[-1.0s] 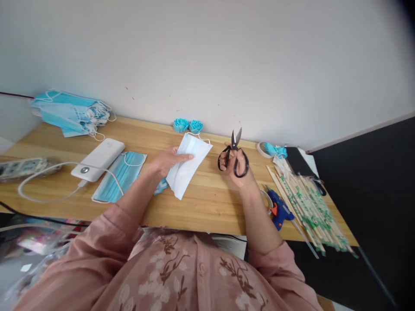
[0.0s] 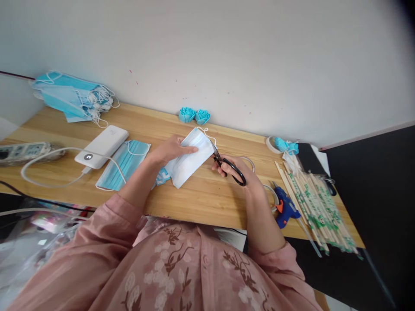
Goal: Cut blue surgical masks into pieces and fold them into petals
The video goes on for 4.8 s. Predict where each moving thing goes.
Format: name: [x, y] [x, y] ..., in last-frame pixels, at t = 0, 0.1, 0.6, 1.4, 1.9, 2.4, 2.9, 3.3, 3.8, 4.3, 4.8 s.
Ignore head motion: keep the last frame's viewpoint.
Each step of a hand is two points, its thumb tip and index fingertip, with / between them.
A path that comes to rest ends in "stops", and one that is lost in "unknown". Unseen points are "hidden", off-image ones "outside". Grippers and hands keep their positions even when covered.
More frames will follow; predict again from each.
surgical mask with white side showing: [189, 157] [189, 158] [189, 158] [187, 158] [187, 160] [187, 162] [189, 166] stops
right hand: [220, 165]/[213, 167] [220, 165]/[213, 168] [218, 164]/[213, 168] [216, 168]/[210, 163] [216, 168]/[210, 163] [219, 174]/[209, 165] [214, 172]/[216, 173] [213, 170]/[216, 173] stops

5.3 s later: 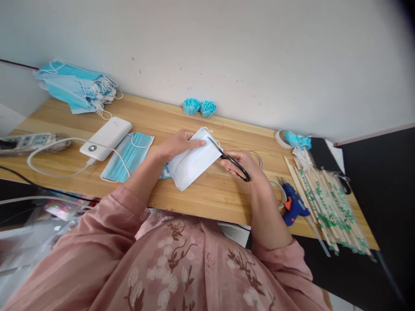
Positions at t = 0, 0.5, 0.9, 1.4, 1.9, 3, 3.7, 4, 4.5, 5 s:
black-handled scissors: [228, 158] [227, 160] [227, 160] [227, 160] [227, 160] [227, 159] [225, 159] [225, 160] [225, 160] [240, 151]
surgical mask with white side showing: [194, 159] [194, 160] [193, 163] [193, 163] [193, 164] [194, 162] [193, 162] [193, 163] [193, 164] [212, 144]
right hand: [218, 163]/[221, 165] [222, 167]/[223, 165] [222, 166]/[219, 165] [215, 165]/[218, 166] [214, 164]/[217, 167] [215, 163]/[213, 162] [218, 162]/[214, 162] [220, 165]/[219, 165] [214, 164]/[218, 166] [233, 145]/[234, 157]

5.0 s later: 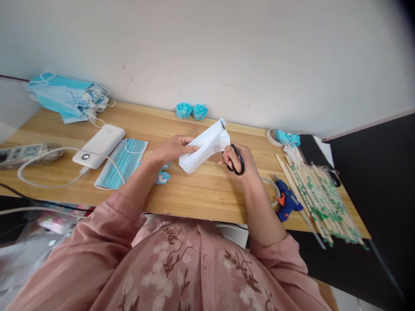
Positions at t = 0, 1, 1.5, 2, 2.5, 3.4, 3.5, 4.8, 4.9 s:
black-handled scissors: [231, 151] [220, 152] [214, 154] [211, 157] [229, 159] [212, 162] [212, 161] [210, 165] [210, 165]
surgical mask with white side showing: [204, 146] [193, 123] [181, 129] [174, 128] [182, 115] [184, 126] [185, 128] [184, 131] [183, 131]
left hand: [201, 151]/[198, 151] [191, 128]/[199, 127] [184, 124]/[186, 118] [183, 123]/[180, 123] [191, 114]/[188, 113] [197, 130]/[194, 130] [196, 130]/[194, 130] [196, 138]/[194, 137] [196, 138]/[194, 137]
right hand: [224, 146]/[226, 157] [216, 147]/[209, 145] [206, 155]/[202, 151] [208, 159]/[197, 154] [221, 161]/[217, 156] [203, 163]/[202, 158] [203, 162]/[202, 157] [203, 165]/[206, 161] [203, 166]/[206, 161]

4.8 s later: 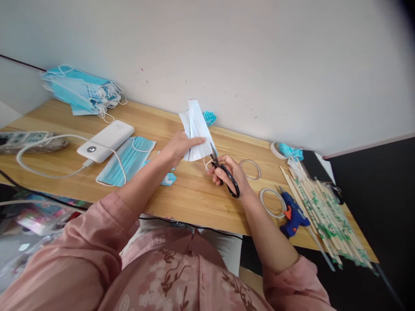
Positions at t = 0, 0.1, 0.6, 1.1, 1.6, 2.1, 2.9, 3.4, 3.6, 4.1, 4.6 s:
left hand: [208, 140]/[204, 140] [209, 140]/[204, 140] [209, 140]/[205, 139] [207, 140]/[204, 139] [207, 140]/[205, 139] [207, 139]/[205, 139] [206, 138]/[204, 139] [207, 138]/[204, 138] [208, 141]/[205, 141] [209, 144]/[205, 142] [211, 148]/[209, 146]
right hand: [214, 168]/[215, 165] [213, 168]/[215, 165] [213, 168]/[215, 165] [212, 168]/[215, 164] [211, 168]/[216, 165] [211, 167]/[216, 166] [212, 168]/[216, 167] [211, 167]/[216, 167] [211, 168]/[216, 166] [212, 171]/[212, 160] [213, 165]/[222, 144]

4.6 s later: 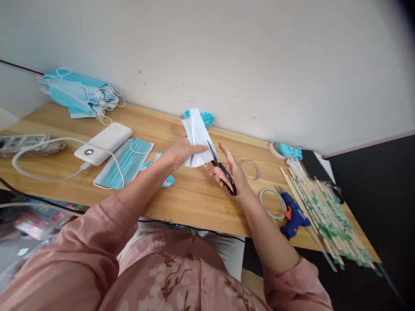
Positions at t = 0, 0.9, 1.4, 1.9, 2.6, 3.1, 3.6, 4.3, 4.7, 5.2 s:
left hand: [209, 149]/[207, 147] [213, 150]/[209, 149] [212, 150]/[209, 149] [212, 150]/[209, 149] [206, 140]/[205, 140] [206, 139]/[204, 139] [204, 136]/[201, 135] [205, 137]/[202, 137] [210, 144]/[205, 144] [206, 139]/[202, 140]

